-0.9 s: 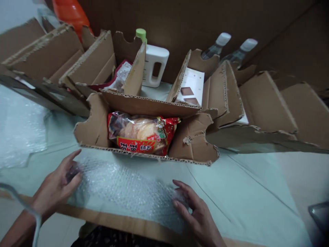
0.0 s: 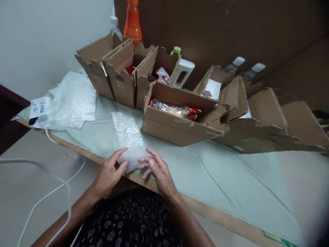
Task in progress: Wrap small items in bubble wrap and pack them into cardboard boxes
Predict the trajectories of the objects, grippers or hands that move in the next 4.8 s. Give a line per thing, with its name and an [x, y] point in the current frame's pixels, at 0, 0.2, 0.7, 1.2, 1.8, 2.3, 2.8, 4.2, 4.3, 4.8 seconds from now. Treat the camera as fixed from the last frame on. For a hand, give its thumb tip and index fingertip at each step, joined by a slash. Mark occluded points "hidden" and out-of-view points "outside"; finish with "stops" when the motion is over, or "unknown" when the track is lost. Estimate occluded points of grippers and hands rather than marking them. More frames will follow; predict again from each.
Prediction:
bubble wrap strip: [130, 141] [129, 140] [129, 142] [130, 141] [129, 143] [129, 148] [131, 153] [189, 131] [193, 128] [204, 175]
cardboard box with rice cracker bag: [181, 118] [181, 118] [181, 118] [181, 118] [181, 118] [181, 118] [181, 118] [176, 119] [177, 118] [170, 120]
left hand: [125, 161]/[127, 150] [126, 153]/[123, 139] [128, 165]/[128, 151] [124, 155]/[126, 148] [122, 149]/[122, 143] [121, 149]/[120, 142] [128, 159]/[128, 149] [159, 131]/[170, 124] [158, 130]/[169, 118] [156, 128]/[149, 115]
right hand: [150, 159]/[145, 150] [149, 165]/[144, 157] [140, 163]/[134, 161] [140, 164]/[134, 158] [136, 160]/[133, 152] [133, 160]/[131, 151] [135, 163]/[134, 155] [194, 130]/[192, 134] [197, 127]/[195, 131] [193, 143]/[195, 136]

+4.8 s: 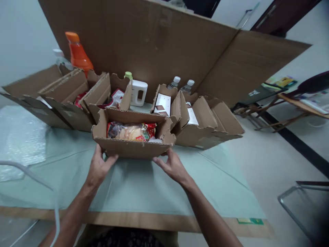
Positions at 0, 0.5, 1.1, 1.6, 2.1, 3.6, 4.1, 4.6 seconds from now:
cardboard box with rice cracker bag: [134, 137] [110, 148] [139, 164] [137, 168] [136, 172] [142, 152] [139, 131] [142, 107]
left hand: [117, 151]/[109, 138] [86, 184]/[71, 161] [110, 170]/[106, 153] [107, 165]/[103, 150] [103, 173]/[94, 158] [126, 178]/[123, 157] [125, 154]/[123, 148] [140, 140]/[125, 128]
right hand: [156, 156]/[157, 148] [144, 176]/[145, 161] [168, 196]/[168, 178] [177, 156]/[171, 152] [174, 122]/[172, 122] [149, 183]/[154, 162] [150, 157]/[149, 145] [152, 155]/[148, 148]

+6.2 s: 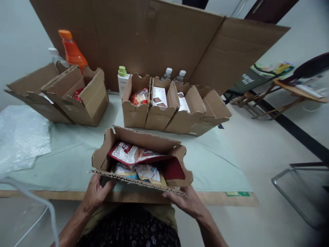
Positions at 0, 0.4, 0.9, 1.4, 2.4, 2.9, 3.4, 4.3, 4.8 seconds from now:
cardboard box with dark red and white pouches: [141, 163] [151, 132] [148, 129] stops
bubble wrap strip: hidden hidden [13, 133] [1, 135] [142, 170] [145, 167] [144, 169] [142, 170] [139, 192]
left hand: [113, 176]/[110, 165] [127, 151]/[121, 138] [106, 167]/[110, 157] [103, 174]/[107, 163] [115, 170]/[114, 158] [124, 142]/[123, 138] [122, 166]/[124, 157] [116, 172]/[114, 173] [130, 161]/[133, 151]
right hand: [166, 187]/[168, 165] [168, 148]/[168, 142] [138, 161]/[134, 160] [44, 149]/[44, 148] [179, 158]/[173, 153] [165, 146]/[165, 144] [167, 166]/[163, 162] [166, 170]/[165, 168] [146, 226]/[139, 214]

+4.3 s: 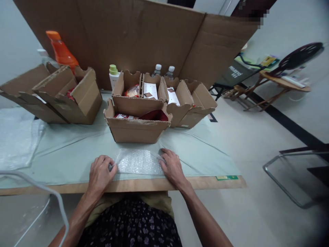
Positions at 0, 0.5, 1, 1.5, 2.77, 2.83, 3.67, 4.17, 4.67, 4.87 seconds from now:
cardboard box with dark red and white pouches: [138, 123] [138, 123] [138, 123] [138, 123] [138, 123] [138, 123] [138, 123] [136, 120] [136, 117] [138, 118]
bubble wrap strip: [138, 162] [135, 182] [129, 166] [129, 165] [124, 158] [128, 156] [178, 145] [144, 133] [113, 93] [113, 93]
left hand: [113, 164]/[111, 166] [126, 154]/[128, 144] [116, 190]/[122, 174] [116, 175]/[118, 160] [117, 160]/[116, 153] [115, 162]/[112, 154] [126, 141]/[126, 124] [120, 130]/[124, 122] [118, 129]/[117, 114] [118, 133]/[102, 115]
right hand: [160, 160]/[159, 159] [142, 210]/[136, 200] [141, 180]/[134, 174] [138, 181]/[132, 176] [131, 162]/[128, 157] [132, 158]/[130, 154] [169, 143]/[166, 138] [151, 121]/[149, 125] [154, 111]/[146, 112] [180, 121]/[176, 118]

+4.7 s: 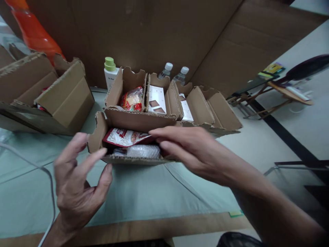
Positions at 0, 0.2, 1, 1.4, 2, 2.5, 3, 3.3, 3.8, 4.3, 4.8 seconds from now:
cardboard box with dark red and white pouches: [135, 141] [138, 143] [111, 162] [63, 170] [42, 158] [59, 142] [89, 104] [89, 101] stops
cardboard box with bright red packets: [49, 96] [49, 96] [49, 96] [49, 96] [49, 96] [49, 96] [49, 96] [49, 96] [46, 102] [82, 194] [125, 156]
left hand: [106, 164]/[103, 149] [107, 166]/[79, 143] [77, 202]/[61, 178] [57, 215]/[30, 195] [78, 210]/[36, 197] [81, 192]/[50, 177] [103, 145]/[86, 126] [89, 166]/[80, 149] [26, 209]/[30, 193] [26, 221]/[15, 197] [96, 176]/[93, 160]
right hand: [165, 145]/[152, 143] [203, 162]/[196, 154] [141, 186]/[140, 179] [109, 164]/[112, 143] [92, 135]/[97, 116] [101, 154]/[101, 143] [113, 149]/[111, 141] [100, 153]/[92, 149] [31, 120]/[32, 119] [146, 189]/[138, 172] [154, 177]/[155, 167]

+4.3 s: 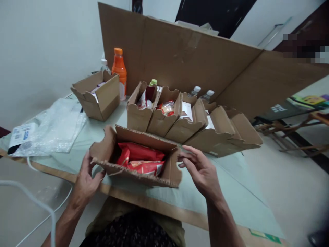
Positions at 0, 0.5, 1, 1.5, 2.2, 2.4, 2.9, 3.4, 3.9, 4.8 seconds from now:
cardboard box with bright red packets: [139, 159] [166, 145] [179, 139] stops
bubble wrap strip: hidden hidden [60, 128] [44, 128] [47, 121] [76, 138] [160, 176] [163, 177] [142, 181] [130, 158]
left hand: [104, 168]/[97, 153] [143, 154]/[139, 144] [127, 160]/[130, 152] [121, 164]/[125, 155] [111, 157]/[114, 151] [74, 149]/[93, 142] [131, 166]/[126, 159] [135, 168]/[126, 158] [124, 141]/[125, 136] [119, 166]/[118, 153]
right hand: [183, 163]/[179, 151] [183, 165]/[183, 160] [179, 172]/[176, 167] [67, 139]/[62, 140] [60, 124]/[48, 126] [104, 143]/[93, 148] [199, 186]/[193, 189] [193, 182]/[191, 174] [154, 208]/[158, 183] [141, 178]/[143, 160]

